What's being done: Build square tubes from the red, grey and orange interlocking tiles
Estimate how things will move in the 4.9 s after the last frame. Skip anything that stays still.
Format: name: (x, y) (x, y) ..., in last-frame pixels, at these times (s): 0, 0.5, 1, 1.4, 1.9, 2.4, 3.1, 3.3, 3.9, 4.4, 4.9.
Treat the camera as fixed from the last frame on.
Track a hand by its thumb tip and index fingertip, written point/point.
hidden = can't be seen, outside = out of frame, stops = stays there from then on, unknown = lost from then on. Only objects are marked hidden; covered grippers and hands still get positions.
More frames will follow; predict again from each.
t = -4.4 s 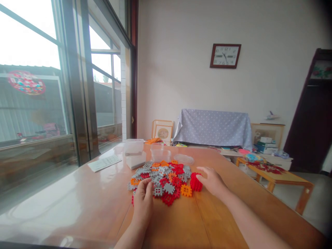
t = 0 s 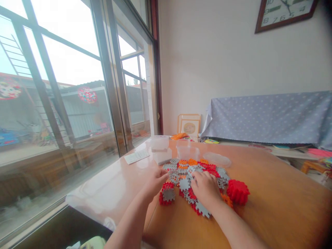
pile of red, grey and orange tiles: (195, 180) (194, 180) (194, 178) (192, 175) (187, 174) stops
left hand: (171, 176)/(169, 175) (171, 187)/(170, 185) (166, 162)/(167, 167) (179, 177)/(178, 167) (168, 166)/(169, 163) (166, 166)/(168, 162) (178, 179)/(182, 172) (175, 171)/(176, 170) (179, 168)/(181, 162) (177, 165)/(173, 170) (184, 167)/(181, 171)
right hand: (195, 181)/(193, 179) (188, 188)/(187, 178) (188, 186)/(190, 173) (189, 192)/(190, 172) (194, 186)/(192, 174) (196, 182)/(196, 172) (196, 186)/(196, 173) (197, 184)/(196, 172) (198, 179)/(197, 171) (198, 176)/(197, 170) (194, 181)/(193, 174)

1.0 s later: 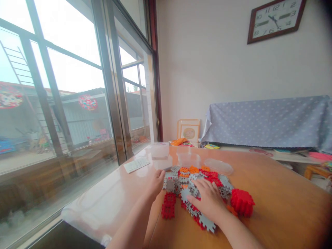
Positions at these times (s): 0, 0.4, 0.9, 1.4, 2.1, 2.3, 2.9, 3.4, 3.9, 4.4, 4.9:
pile of red, grey and orange tiles: (196, 188) (194, 185) (188, 183) (187, 183) (190, 185) (190, 184) (190, 184) (190, 183) (189, 184) (190, 184) (191, 183)
left hand: (167, 171)/(168, 176) (181, 187)/(179, 175) (169, 175)/(170, 172) (167, 175)/(169, 170) (180, 189)/(183, 181) (176, 181)/(177, 179) (180, 177)/(183, 170) (178, 174)/(175, 179) (185, 176)/(183, 180) (185, 176)/(183, 180) (180, 172)/(185, 169)
right hand: (190, 197)/(192, 182) (192, 203)/(192, 182) (196, 197)/(194, 183) (199, 192)/(197, 181) (198, 196)/(197, 182) (200, 194)/(198, 181) (201, 188)/(199, 180) (201, 186)/(199, 178) (196, 191)/(195, 183) (196, 190)/(195, 184) (199, 185)/(198, 182)

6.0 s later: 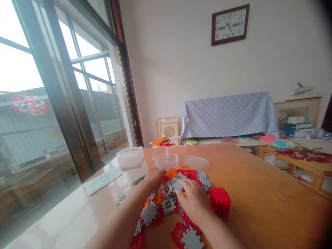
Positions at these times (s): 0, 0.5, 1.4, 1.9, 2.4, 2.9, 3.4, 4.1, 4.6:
pile of red, grey and orange tiles: (168, 196) (168, 196) (165, 202) stops
solid red square tile: (164, 178) (162, 178) (173, 190) (181, 180) (221, 185) (218, 194) (219, 192) (210, 198) (218, 191)
left hand: (161, 178)/(164, 176) (159, 176)/(161, 172) (164, 191)/(162, 188) (163, 190)/(165, 193) (163, 189)/(165, 190) (162, 190)/(165, 190) (162, 189)/(164, 190) (159, 188)/(162, 188) (157, 190)/(161, 188)
right hand: (180, 190)/(177, 182) (176, 192)/(176, 177) (178, 197)/(174, 182) (184, 189)/(180, 175) (227, 193)/(222, 180) (227, 203)/(220, 186) (228, 201)/(220, 185) (204, 206)/(197, 195) (223, 179)/(221, 173)

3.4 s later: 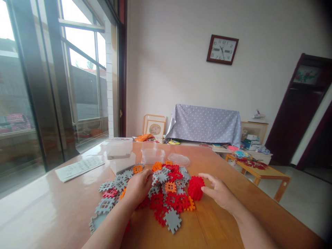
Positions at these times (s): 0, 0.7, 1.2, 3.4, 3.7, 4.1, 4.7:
right hand: (204, 188)/(199, 176) (187, 189)/(182, 181) (203, 170)/(202, 166) (207, 169)/(199, 173) (208, 168)/(200, 172) stops

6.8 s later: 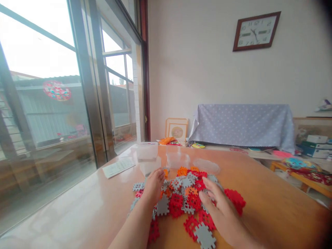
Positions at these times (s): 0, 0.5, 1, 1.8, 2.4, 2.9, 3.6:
pile of red, grey and orange tiles: (177, 196) (173, 195) (171, 194) stops
left hand: (161, 171)/(163, 168) (159, 167)/(166, 170) (158, 167)/(158, 166) (171, 188)/(171, 181) (166, 180)/(164, 171) (171, 188)/(169, 176) (167, 177)/(165, 171)
right hand: (204, 195)/(204, 180) (174, 191)/(174, 178) (179, 165)/(178, 162) (180, 172)/(182, 173) (182, 168)/(185, 169) (181, 179)/(181, 171) (178, 172)/(179, 172)

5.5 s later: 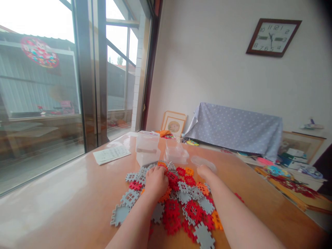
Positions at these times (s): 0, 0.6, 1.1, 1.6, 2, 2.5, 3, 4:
solid grey square tile: (204, 237) (204, 237) (204, 237) (204, 237) (206, 243) (198, 213) hidden hidden

